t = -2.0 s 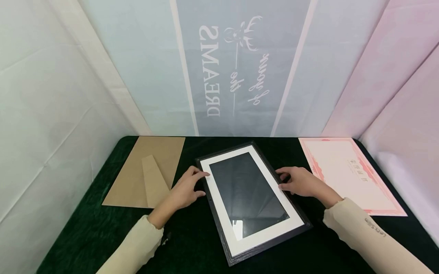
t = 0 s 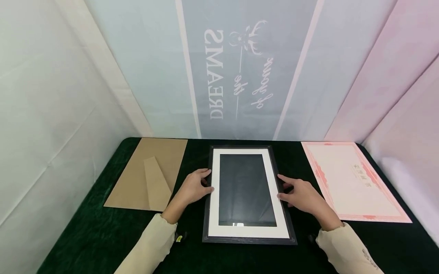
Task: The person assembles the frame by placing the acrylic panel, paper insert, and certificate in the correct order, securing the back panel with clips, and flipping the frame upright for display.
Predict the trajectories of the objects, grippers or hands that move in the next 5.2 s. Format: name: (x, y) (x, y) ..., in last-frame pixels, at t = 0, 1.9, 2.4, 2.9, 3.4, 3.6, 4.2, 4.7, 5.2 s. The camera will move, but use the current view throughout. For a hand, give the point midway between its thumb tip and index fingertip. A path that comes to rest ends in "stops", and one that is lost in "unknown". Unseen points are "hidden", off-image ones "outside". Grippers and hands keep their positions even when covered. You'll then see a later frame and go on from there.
pink-bordered certificate: (350, 178) (350, 178) (350, 177) (350, 175) (350, 173) (349, 171) (335, 172) (321, 167) (302, 169)
right hand: (283, 187) (382, 188) unknown

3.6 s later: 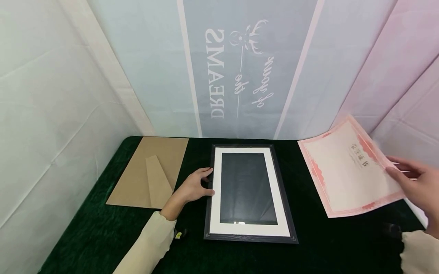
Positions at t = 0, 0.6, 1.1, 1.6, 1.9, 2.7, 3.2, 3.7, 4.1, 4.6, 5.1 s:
pink-bordered certificate: (348, 170) (335, 170) (320, 165) (302, 167) (298, 174) (291, 173) (280, 179) (265, 187) (266, 191) (265, 192) (261, 189)
left hand: (216, 182) (216, 182) (216, 182) (216, 182) (216, 182) (218, 179) (230, 177) (233, 176) (236, 182) (234, 183) (230, 179)
right hand: (391, 162) (361, 158) (332, 163) (314, 170) (306, 174) (295, 180) (275, 193) (257, 207) (250, 214) (243, 220) (259, 202)

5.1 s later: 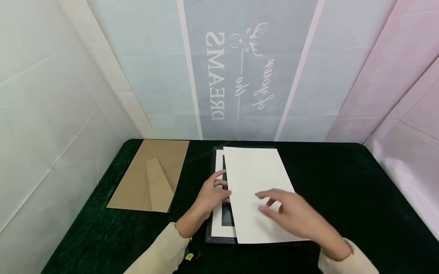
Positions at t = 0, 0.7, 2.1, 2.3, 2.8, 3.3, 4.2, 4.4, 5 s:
pink-bordered certificate: (263, 191) (258, 183) (255, 187) (254, 188) (251, 188) (248, 190) stops
left hand: (231, 181) (226, 175) (224, 176) (223, 176) (218, 174) (215, 175) (221, 186) (224, 189) (216, 182)
right hand: (261, 204) (299, 176) (289, 174) (288, 175) (286, 178) (282, 181) (283, 186) (282, 187) (286, 185)

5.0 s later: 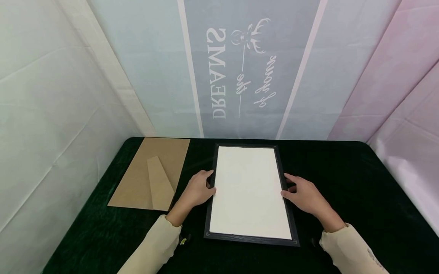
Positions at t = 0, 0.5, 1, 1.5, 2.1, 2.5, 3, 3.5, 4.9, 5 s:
left hand: (217, 181) (218, 181) (218, 182) (218, 182) (190, 163) (154, 162) (140, 173) (133, 179) (123, 174) (123, 174)
right hand: (287, 185) (288, 185) (288, 184) (287, 184) (287, 186) (287, 186) (287, 186) (287, 186) (282, 183) (274, 181)

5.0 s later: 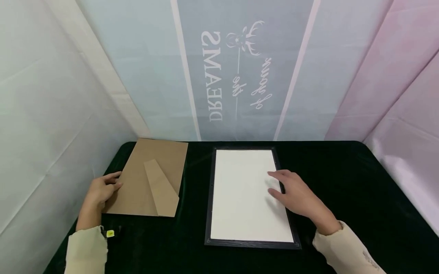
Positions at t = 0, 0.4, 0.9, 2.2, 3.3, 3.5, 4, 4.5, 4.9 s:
brown back panel with stand: (151, 177) (151, 177) (150, 177) (161, 174) (206, 173) (217, 177) (240, 183) (249, 186) (249, 186)
left hand: (120, 179) (119, 180) (119, 181) (130, 179) (175, 175) (186, 180) (206, 188) (216, 193) (214, 192)
right hand: (272, 183) (212, 191) (179, 188) (188, 178) (237, 176) (250, 180) (272, 185) (283, 187) (283, 189)

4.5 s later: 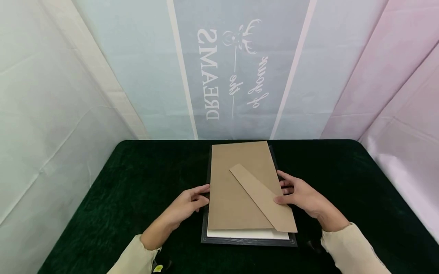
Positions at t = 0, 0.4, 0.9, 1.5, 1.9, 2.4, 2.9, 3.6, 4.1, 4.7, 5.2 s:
left hand: (212, 193) (210, 191) (209, 193) (215, 206) (216, 208) (217, 209) stops
right hand: (279, 186) (279, 188) (279, 189) (278, 192) (277, 196) (277, 197) (269, 203) (265, 208) (262, 213) (259, 215) (255, 196)

